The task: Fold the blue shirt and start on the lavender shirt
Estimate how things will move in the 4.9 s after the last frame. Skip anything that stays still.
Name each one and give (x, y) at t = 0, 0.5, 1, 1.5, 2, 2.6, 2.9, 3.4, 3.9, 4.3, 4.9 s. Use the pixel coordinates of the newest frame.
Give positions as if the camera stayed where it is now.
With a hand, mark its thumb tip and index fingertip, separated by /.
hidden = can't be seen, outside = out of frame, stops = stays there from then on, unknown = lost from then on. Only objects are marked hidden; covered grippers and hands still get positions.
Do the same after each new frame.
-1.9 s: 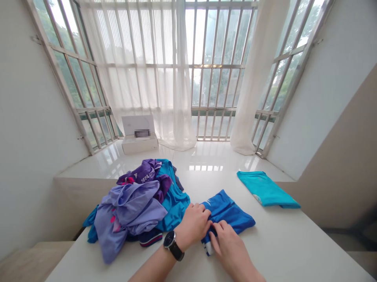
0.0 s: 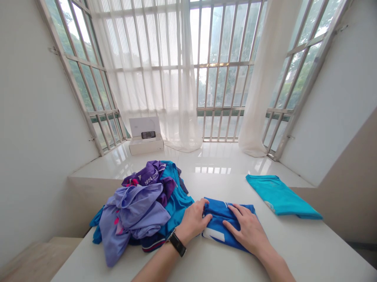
left hand: (210, 216)/(209, 205) (211, 217)/(213, 208) (212, 221)/(216, 212) (211, 220)/(216, 212) (208, 217)/(211, 211) (210, 219)/(210, 209) (210, 219)/(208, 208) (209, 221)/(211, 210) (206, 217)/(211, 210) (205, 216)/(212, 210) (206, 218)/(214, 213)

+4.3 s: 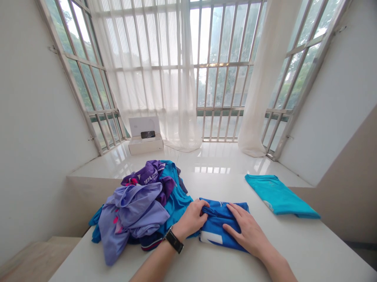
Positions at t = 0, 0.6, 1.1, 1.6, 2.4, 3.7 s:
blue marathon shirt: (223, 223) (223, 223) (223, 223) (225, 228) (240, 236) (230, 234)
left hand: (204, 215)/(211, 209) (205, 217)/(213, 212) (216, 222)/(216, 217) (219, 224)/(219, 221) (247, 249)/(239, 227) (206, 223)/(205, 219)
right hand: (225, 223)/(226, 205) (224, 223)/(225, 207) (224, 223)/(225, 207) (225, 226)/(224, 210) (247, 231)/(244, 224) (246, 235)/(244, 235)

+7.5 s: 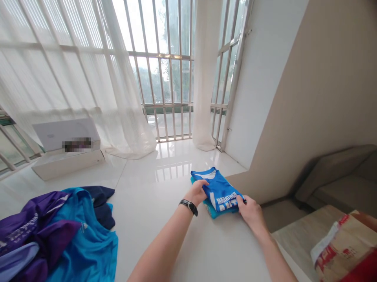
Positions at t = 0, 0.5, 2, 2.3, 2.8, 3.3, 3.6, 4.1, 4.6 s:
blue marathon shirt: (218, 189) (213, 189) outside stops
lavender printed T-shirt: (16, 260) (16, 260) hidden outside outside outside outside outside outside
pile of purple and teal clothes: (59, 231) (59, 231) outside hidden hidden hidden hidden hidden hidden
left hand: (211, 184)/(209, 177) (176, 233)/(173, 205) outside unknown
right hand: (237, 198)/(238, 204) (213, 201)/(221, 190) unknown

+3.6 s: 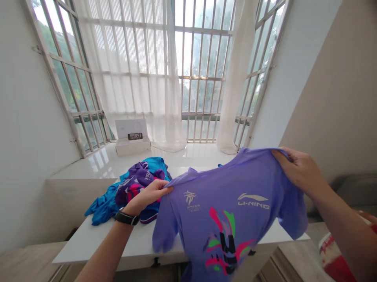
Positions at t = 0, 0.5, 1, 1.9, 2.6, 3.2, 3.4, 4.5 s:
lavender printed T-shirt: (227, 215) (217, 206) (211, 195) (203, 210) (199, 203) stops
pile of purple and teal clothes: (133, 188) (133, 188) (133, 188) (133, 188) (140, 182) (139, 181) (139, 182) (139, 188)
left hand: (175, 189)/(174, 196) (164, 160)/(161, 168) (150, 159)/(150, 161) (193, 202)/(191, 190) (153, 193)/(147, 178) (143, 193)/(148, 174) (142, 196)/(151, 181) (138, 185)/(121, 178)
right hand: (270, 151)/(268, 158) (271, 145)/(273, 156) (249, 145)/(259, 146) (211, 202)/(212, 191) (207, 196)/(209, 186) stops

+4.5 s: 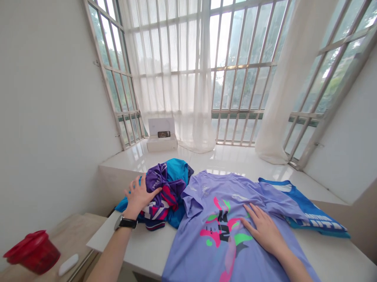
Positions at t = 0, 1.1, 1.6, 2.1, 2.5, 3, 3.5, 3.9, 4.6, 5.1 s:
lavender printed T-shirt: (230, 227) (230, 227) (230, 227) (230, 227) (230, 227) (230, 227) (237, 232) (246, 230) (239, 248) (214, 272)

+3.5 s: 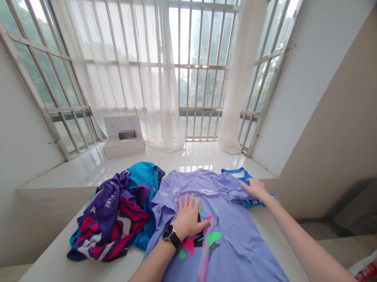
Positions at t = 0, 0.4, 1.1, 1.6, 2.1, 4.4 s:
lavender printed T-shirt: (206, 226) (213, 222) (206, 246) outside outside (238, 202)
right hand: (241, 181)/(245, 181) (249, 165)/(250, 166) outside outside/(181, 263) (275, 220)/(259, 209) (286, 141)/(279, 144)

